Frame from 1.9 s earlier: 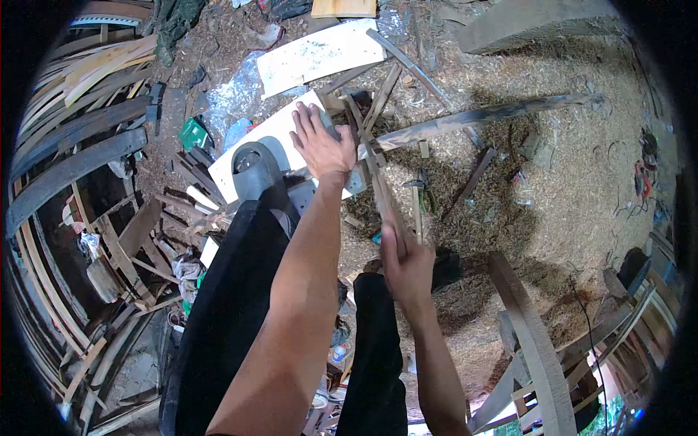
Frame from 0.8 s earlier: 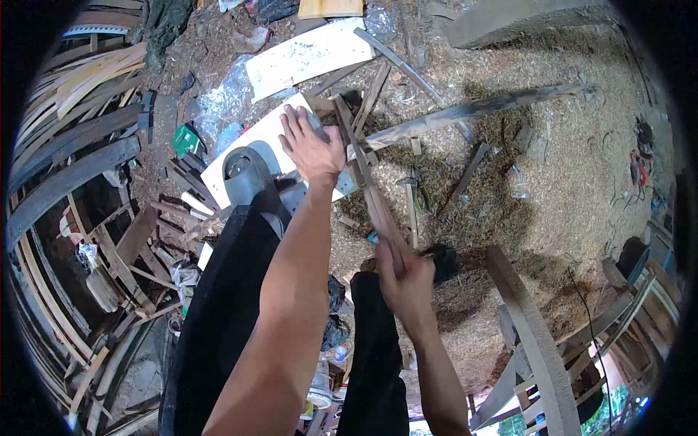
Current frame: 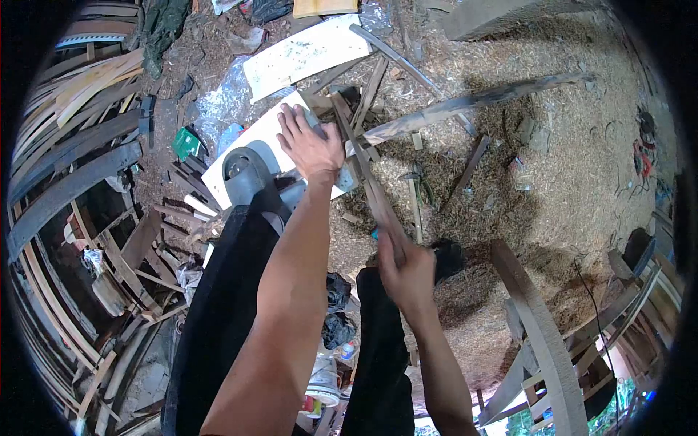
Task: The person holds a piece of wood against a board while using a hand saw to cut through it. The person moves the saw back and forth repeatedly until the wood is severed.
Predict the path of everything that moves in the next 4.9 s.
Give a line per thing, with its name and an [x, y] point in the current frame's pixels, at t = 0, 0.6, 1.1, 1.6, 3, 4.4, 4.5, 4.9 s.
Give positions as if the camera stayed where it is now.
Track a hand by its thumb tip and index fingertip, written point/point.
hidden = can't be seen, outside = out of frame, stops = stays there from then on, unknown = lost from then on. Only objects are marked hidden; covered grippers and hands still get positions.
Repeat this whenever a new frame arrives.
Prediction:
hand saw with wooden handle: [369, 183] [363, 167] [367, 178] [376, 199] [382, 209] [356, 154] [360, 161] [359, 155]
right hand: [381, 234]/[383, 244] [371, 217]/[375, 234] [377, 230]/[379, 236] [387, 256]/[390, 255] [401, 272]/[399, 276] [364, 199]/[373, 218] [369, 212]/[375, 231] [364, 205]/[374, 208]

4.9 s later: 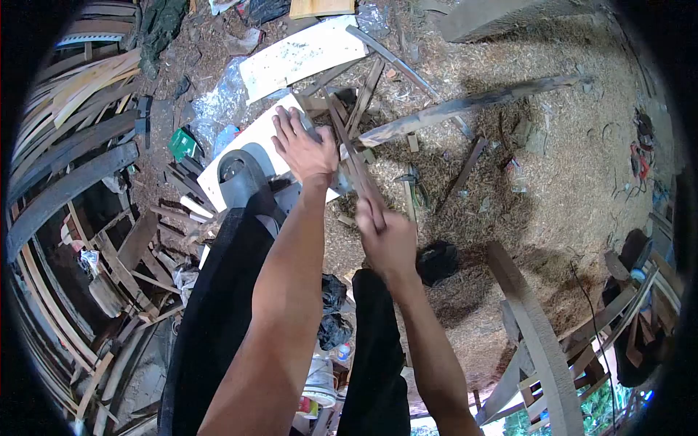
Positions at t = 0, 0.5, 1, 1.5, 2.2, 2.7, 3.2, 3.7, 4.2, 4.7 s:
hand saw with wooden handle: [353, 159] [355, 160] [364, 185] [375, 211] [345, 144] [357, 168] [367, 193] [377, 218] stops
right hand: [359, 209]/[368, 212] [360, 200]/[363, 213] [372, 241]/[380, 226] [387, 274]/[389, 263] [351, 191]/[360, 191] [365, 215]/[373, 223] [376, 247]/[380, 243] [389, 299]/[394, 285] [394, 287]/[399, 272] [395, 290]/[397, 286]

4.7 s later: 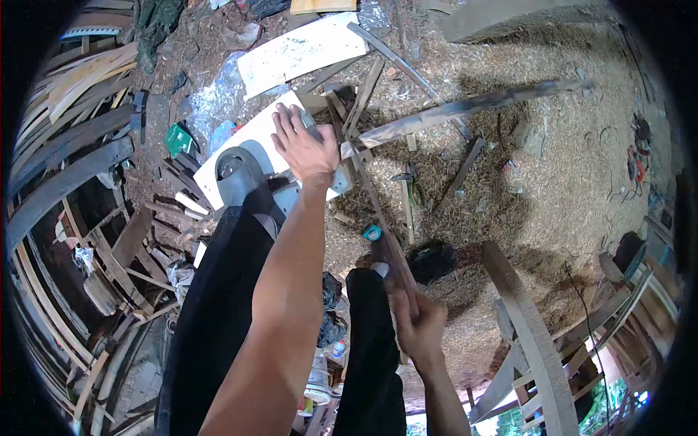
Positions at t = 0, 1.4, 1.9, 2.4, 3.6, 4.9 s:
hand saw with wooden handle: [381, 220] [356, 158] [375, 210] [383, 223] [378, 210] [357, 166]
right hand: [396, 291]/[397, 287] [361, 206]/[365, 209] [390, 277]/[390, 277] [398, 292]/[404, 272] [393, 276]/[394, 269] [365, 218]/[373, 216]

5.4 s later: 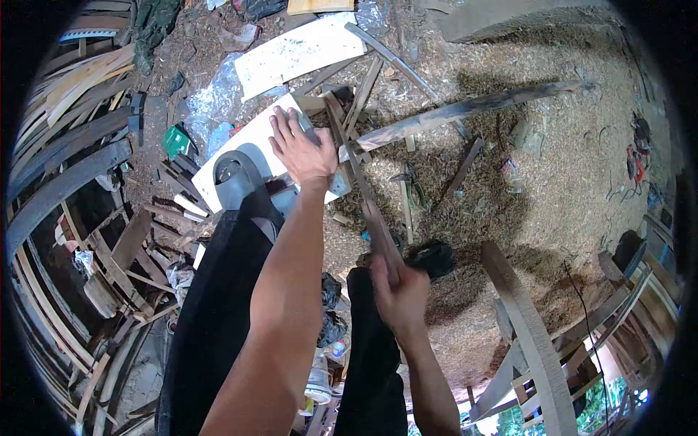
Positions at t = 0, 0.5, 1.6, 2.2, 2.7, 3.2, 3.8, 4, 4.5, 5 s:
hand saw with wooden handle: [366, 198] [381, 225] [377, 198] [359, 168] [359, 168] [358, 174] [357, 170] [367, 187] [359, 176] [356, 169]
right hand: [375, 261]/[381, 252] [396, 296]/[397, 284] [387, 254]/[387, 260] [375, 219]/[382, 236] [370, 222]/[375, 232] [373, 229]/[380, 245] [368, 222]/[373, 230] [375, 244]/[378, 251] [373, 235]/[374, 241] [368, 227]/[371, 235]

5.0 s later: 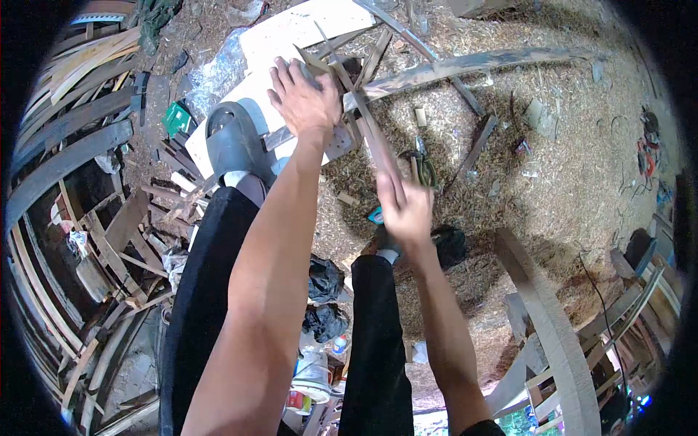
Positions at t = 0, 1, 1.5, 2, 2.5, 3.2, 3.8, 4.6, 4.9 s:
hand saw with wooden handle: [363, 111] [362, 107] [364, 115] [362, 114] [377, 143] [360, 105] [381, 150] [363, 107] [390, 175]
right hand: [376, 178]/[380, 192] [375, 144]/[386, 175] [381, 174]/[394, 201] [378, 174]/[383, 191] [394, 198]/[398, 218] [374, 161]/[377, 182] [397, 217]/[399, 229] [381, 170]/[386, 192] [409, 245]/[408, 246]

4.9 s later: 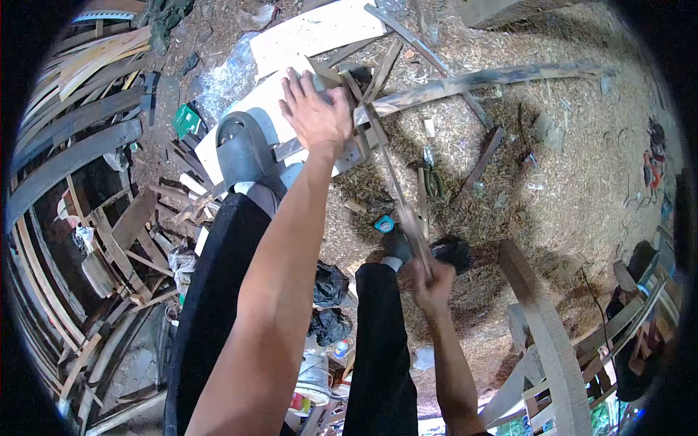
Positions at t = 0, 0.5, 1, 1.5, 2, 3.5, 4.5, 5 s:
hand saw with wooden handle: [397, 191] [386, 158] [385, 155] [375, 123] [367, 117] [369, 120] [380, 148] [389, 168]
right hand: [413, 259]/[412, 260] [401, 226]/[400, 234] [396, 220]/[398, 230] [387, 181]/[388, 198] [379, 172]/[382, 190] [379, 186]/[383, 199] [396, 216]/[397, 229] [401, 227]/[402, 232]

